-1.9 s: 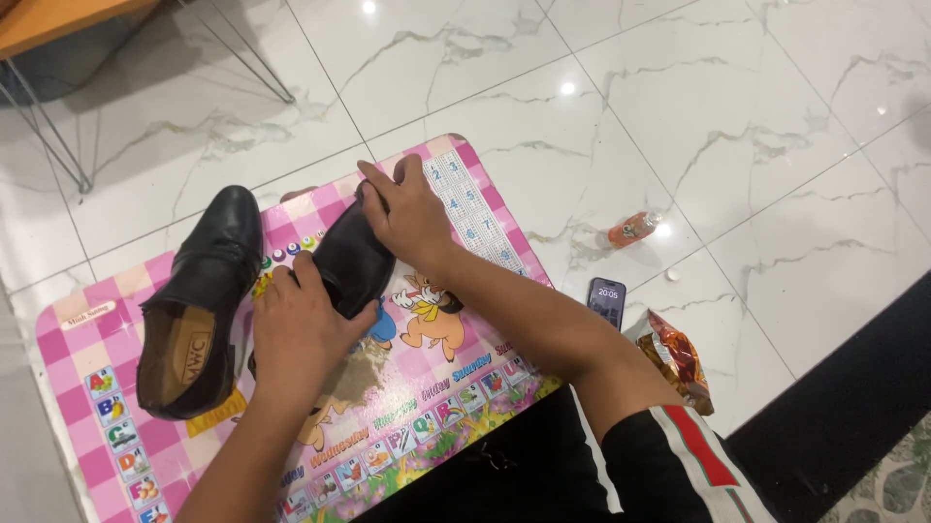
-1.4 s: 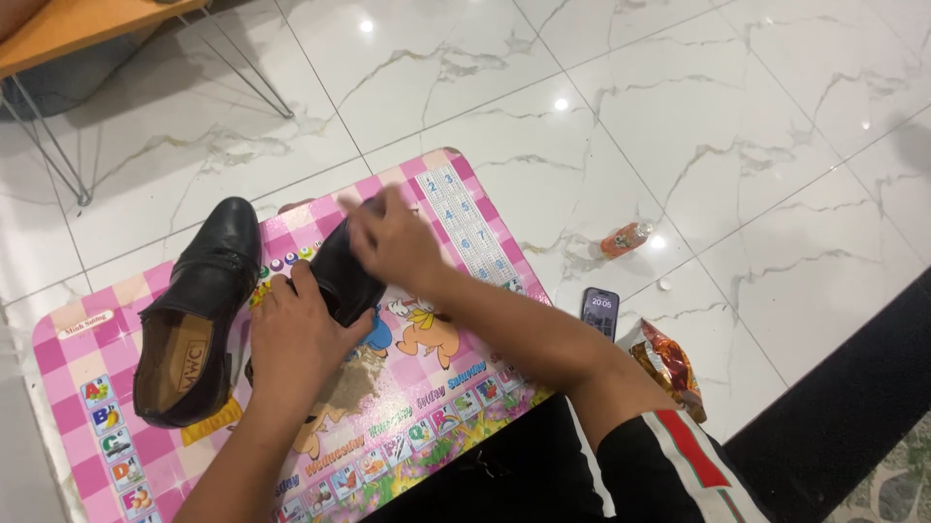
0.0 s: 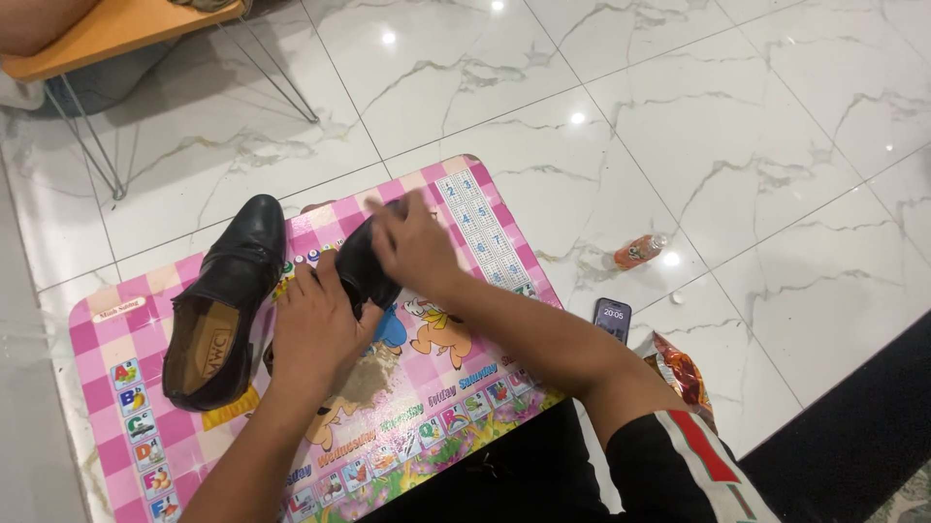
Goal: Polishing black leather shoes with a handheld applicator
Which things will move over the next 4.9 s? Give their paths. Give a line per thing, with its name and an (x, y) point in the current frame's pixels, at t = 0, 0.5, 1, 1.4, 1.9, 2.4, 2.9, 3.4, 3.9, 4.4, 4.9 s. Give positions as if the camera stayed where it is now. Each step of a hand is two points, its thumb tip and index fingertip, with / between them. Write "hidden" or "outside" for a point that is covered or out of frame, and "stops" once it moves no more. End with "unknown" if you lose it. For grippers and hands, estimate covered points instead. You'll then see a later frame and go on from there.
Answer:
black shoe polish applicator: (390, 235) (403, 210) (383, 248) (392, 238) (394, 228) (401, 218) (389, 241) (401, 215) (389, 241) (386, 240) (394, 223)
left hand: (366, 308)/(327, 252) (366, 305)/(329, 249) (365, 303)/(329, 248) (372, 293)/(335, 251) (367, 294)/(338, 254) (365, 286)/(339, 253) (367, 293)/(344, 253) (363, 307)/(339, 259) stops
right hand: (374, 224)/(367, 201) (393, 199)/(386, 183) (370, 241)/(361, 216) (376, 227)/(377, 209) (378, 216)/(381, 201) (387, 208)/(380, 186) (375, 234)/(368, 207) (389, 204)/(385, 179) (374, 231)/(360, 210) (371, 231)/(358, 209) (379, 214)/(369, 194)

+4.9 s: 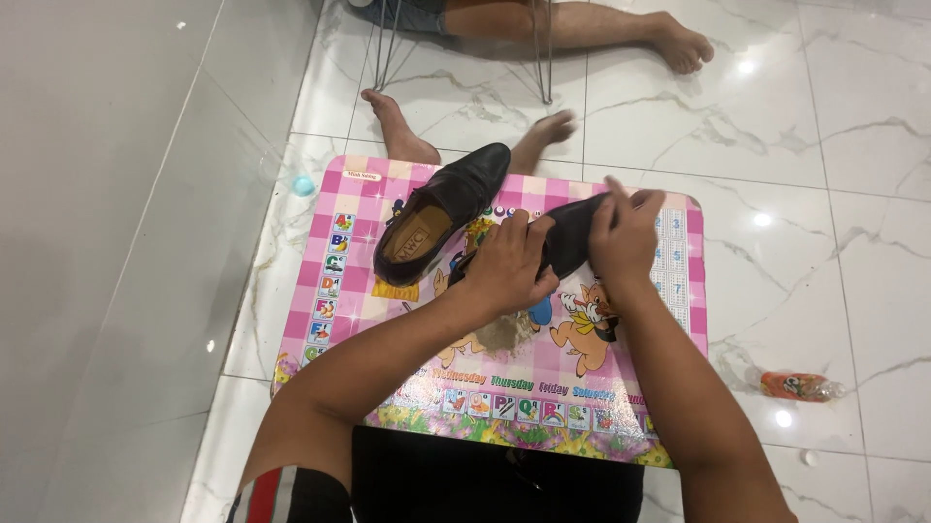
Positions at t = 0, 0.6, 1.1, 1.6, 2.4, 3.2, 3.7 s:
black shoe polish applicator: (614, 215) (592, 236) (601, 229) (608, 228) (614, 223) stops
right hand: (607, 201)/(606, 181) (582, 222)/(585, 199) (593, 214)/(592, 195) (601, 215)/(599, 192) (605, 211)/(606, 188) (608, 207)/(614, 187) (611, 210)/(614, 190)

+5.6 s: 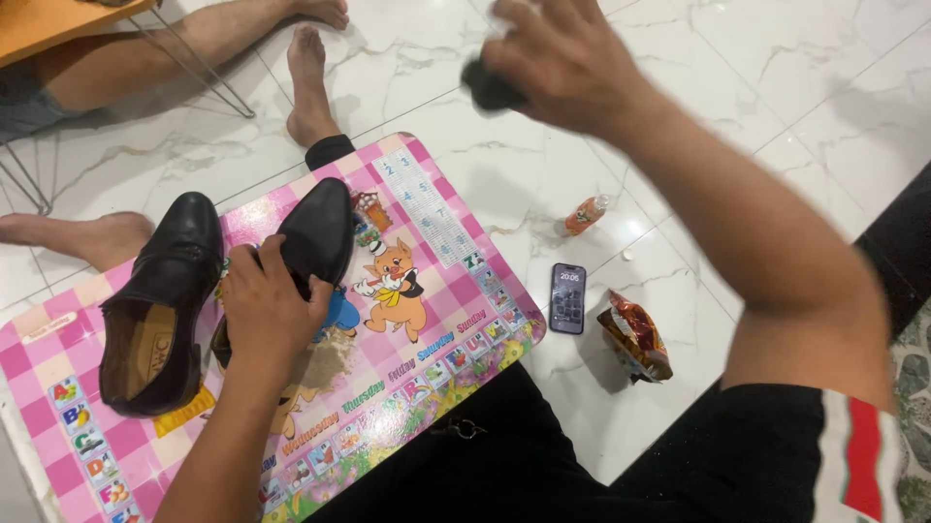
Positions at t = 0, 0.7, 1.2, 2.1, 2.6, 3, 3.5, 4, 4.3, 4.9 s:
black shoe polish applicator: (495, 84) (357, 190) (350, 204) (326, 213) (322, 199) (327, 175) (326, 188) (321, 223) stops
right hand: (514, 51)/(504, 39) (335, 214)/(350, 162) (343, 222)/(343, 166) (304, 235)/(309, 183) (305, 232)/(303, 180) (337, 132)/(316, 192) (309, 203)/(294, 165) (310, 242)/(299, 193) stops

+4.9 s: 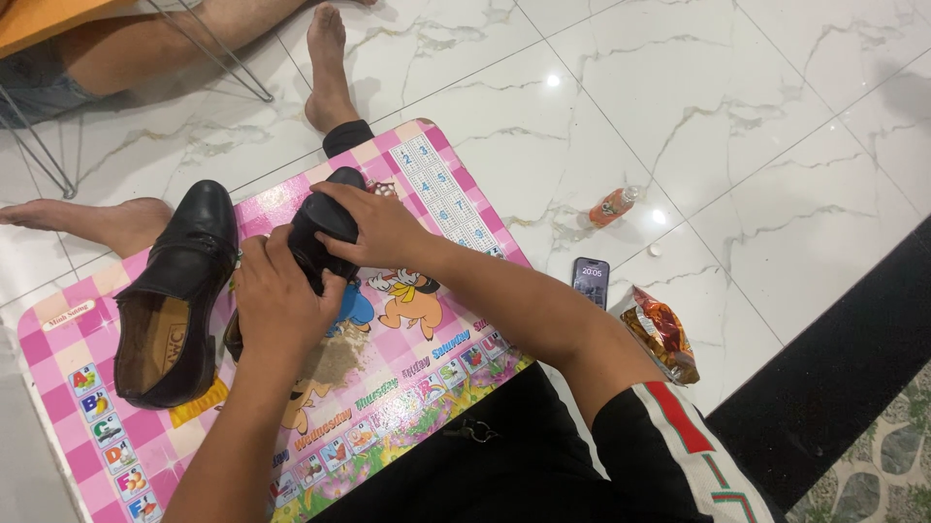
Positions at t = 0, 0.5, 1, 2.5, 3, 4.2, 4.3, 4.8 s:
black shoe polish applicator: (333, 218) (333, 219) (332, 220) (330, 221) (330, 221) (340, 178) (332, 193) (326, 201)
right hand: (324, 235)/(316, 186) (325, 236)/(317, 188) (324, 237)/(315, 188) (323, 238)/(315, 190) (323, 238)/(315, 190) (320, 194)/(336, 155) (315, 211)/(329, 168) (317, 207)/(324, 167)

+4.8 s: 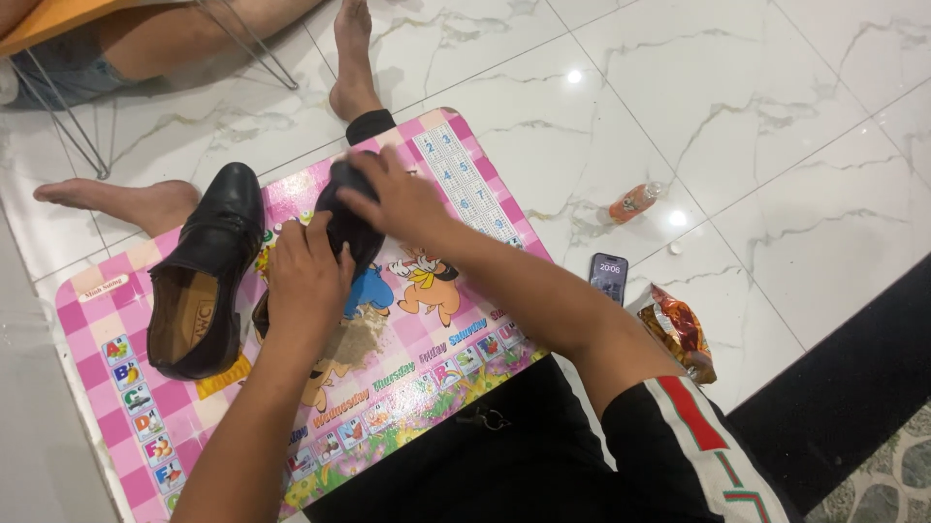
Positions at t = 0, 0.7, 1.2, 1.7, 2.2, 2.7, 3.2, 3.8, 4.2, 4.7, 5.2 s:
black shoe polish applicator: (354, 185) (353, 191) (369, 172) (368, 175) (358, 186) (364, 167) (360, 183) (369, 163) (367, 158) (362, 171) (365, 159)
black leather shoe: (329, 244) (328, 242) (328, 239) (327, 240) (325, 242) (323, 248) (324, 245) (328, 246) (329, 247) (309, 256) (308, 250)
left hand: (343, 245)/(325, 212) (366, 244)/(327, 221) (367, 236)/(331, 240) (359, 235)/(329, 230) (356, 254)/(332, 217) (349, 253)/(330, 221) (348, 244)/(336, 222) (352, 248)/(342, 228) (354, 253)/(345, 232) (341, 249)/(332, 227) (340, 245)/(337, 229)
right hand: (345, 190)/(353, 152) (347, 196)/(355, 164) (358, 183)/(367, 153) (353, 187)/(364, 155) (346, 188)/(357, 152) (348, 179)/(359, 143) (347, 194)/(357, 157) (352, 177)/(366, 141) (350, 173)/(366, 134) (343, 175)/(356, 143) (345, 165)/(358, 134)

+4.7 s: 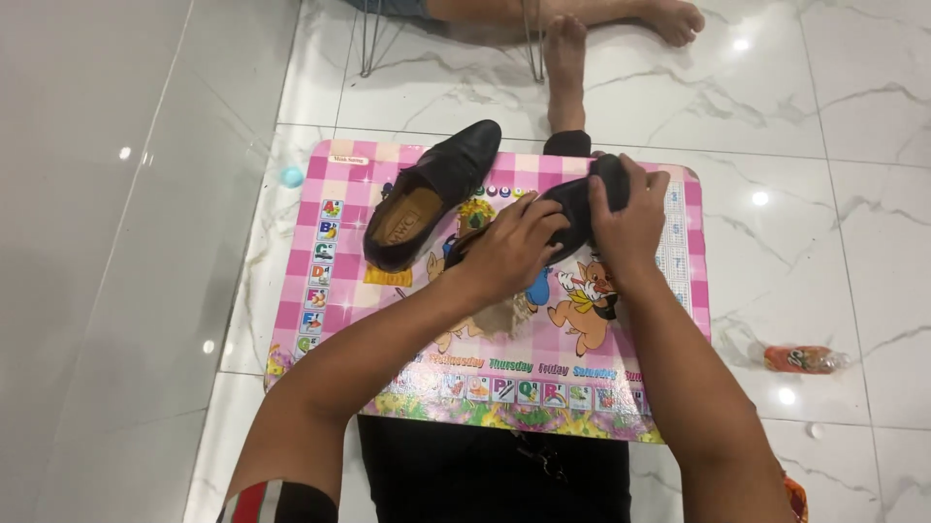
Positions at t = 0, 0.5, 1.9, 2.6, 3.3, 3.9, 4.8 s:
black leather shoe: (532, 228) (536, 223) (553, 225) (554, 224) (559, 226) (547, 220) (557, 215)
left hand: (561, 238)/(567, 216) (564, 234)/(571, 220) (580, 247)/(571, 209) (579, 248)/(570, 212) (580, 241)/(570, 210) (576, 249)/(573, 216) (578, 259)/(581, 233)
right hand: (593, 176)/(620, 155) (599, 169)/(626, 148) (602, 174)/(630, 150) (604, 173)/(633, 148) (607, 174)/(635, 151) (602, 174)/(630, 148) (606, 174)/(641, 148)

